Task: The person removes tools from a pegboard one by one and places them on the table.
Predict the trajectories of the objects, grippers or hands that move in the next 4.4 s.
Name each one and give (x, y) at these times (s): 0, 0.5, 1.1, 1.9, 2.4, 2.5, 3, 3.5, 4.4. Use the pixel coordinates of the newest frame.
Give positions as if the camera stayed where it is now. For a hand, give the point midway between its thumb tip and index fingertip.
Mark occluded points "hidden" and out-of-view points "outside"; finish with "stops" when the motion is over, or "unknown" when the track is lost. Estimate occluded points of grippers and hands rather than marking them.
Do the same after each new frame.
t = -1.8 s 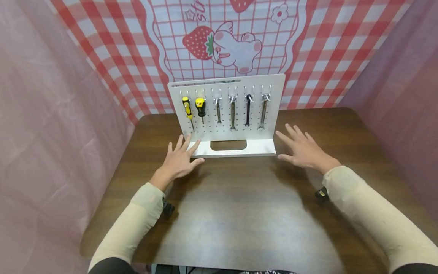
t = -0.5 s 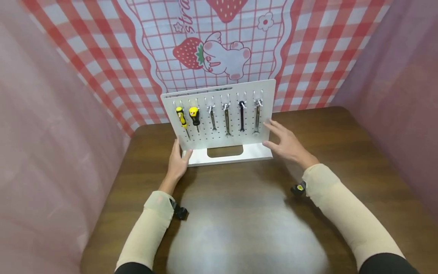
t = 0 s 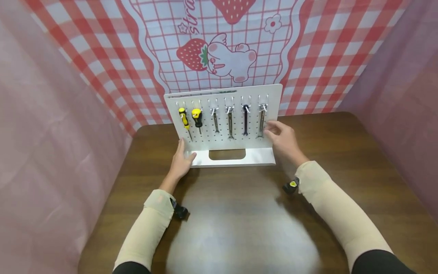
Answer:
silver combination wrench: (261, 122) (255, 125) (263, 129) (268, 134) (277, 136) (279, 135) (285, 135) (287, 137) (285, 146)
right hand: (269, 127) (259, 130) (265, 130) (269, 133) (278, 133) (280, 133) (287, 133) (289, 134) (288, 143)

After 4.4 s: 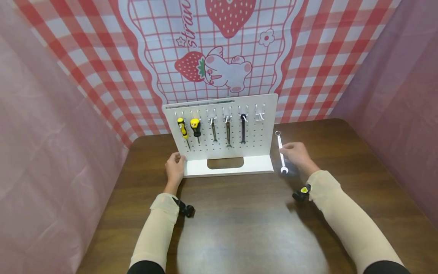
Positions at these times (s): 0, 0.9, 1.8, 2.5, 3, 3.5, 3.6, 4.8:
silver combination wrench: (281, 152) (279, 160) stops
right hand: (284, 149) (281, 158) (278, 143) (265, 137) (261, 135) (256, 134) (256, 134) (248, 129)

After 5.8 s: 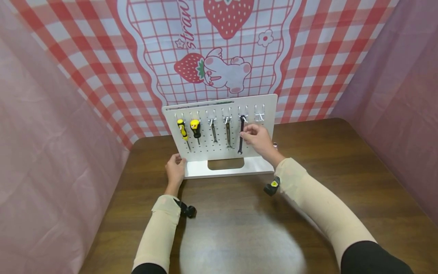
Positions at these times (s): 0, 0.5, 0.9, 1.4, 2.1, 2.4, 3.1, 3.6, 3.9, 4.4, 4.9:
purple combination wrench: (242, 135) (246, 135) (246, 137) (248, 138) (249, 140) (250, 140) (252, 142) (254, 141) (258, 144) (266, 145) (272, 146)
right hand: (246, 134) (249, 135) (249, 134) (250, 135) (251, 137) (252, 138) (253, 138) (255, 138) (260, 140) (267, 141) (273, 142)

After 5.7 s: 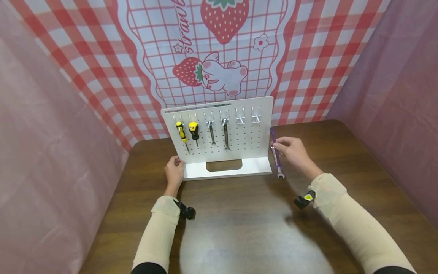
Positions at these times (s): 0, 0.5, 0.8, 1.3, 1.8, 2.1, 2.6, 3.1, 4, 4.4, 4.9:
purple combination wrench: (276, 148) (278, 148) (279, 149) (281, 149) (283, 150) (283, 151) (284, 154) (286, 159) stops
right hand: (277, 144) (279, 145) (280, 145) (283, 147) (284, 148) (285, 149) (285, 152) (287, 156) stops

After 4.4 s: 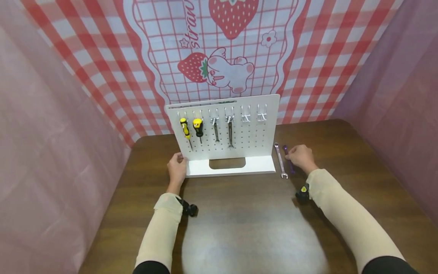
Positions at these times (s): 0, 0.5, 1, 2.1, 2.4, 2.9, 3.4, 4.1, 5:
large silver combination wrench: (230, 132) (230, 132) (230, 132) (230, 132) (230, 132) (228, 137) (230, 139) (232, 140) (232, 143)
right hand: (291, 156) (291, 157) (291, 156) (244, 132) (238, 131) (231, 133) (232, 134) (235, 138) (234, 141)

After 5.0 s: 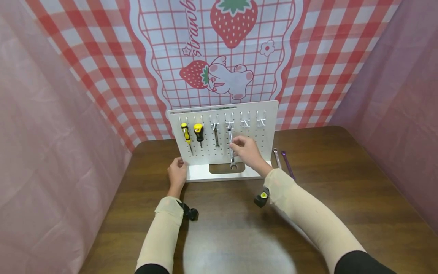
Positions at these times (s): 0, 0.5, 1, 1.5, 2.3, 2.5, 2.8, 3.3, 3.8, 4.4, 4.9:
large silver combination wrench: (231, 148) (231, 149) (231, 150) (232, 150) (237, 151) (238, 151) (240, 150) (244, 150) (249, 151) (258, 153) (265, 154)
right hand: (234, 145) (233, 146) (233, 147) (234, 148) (239, 148) (240, 148) (242, 147) (246, 147) (251, 148) (259, 150) (268, 150)

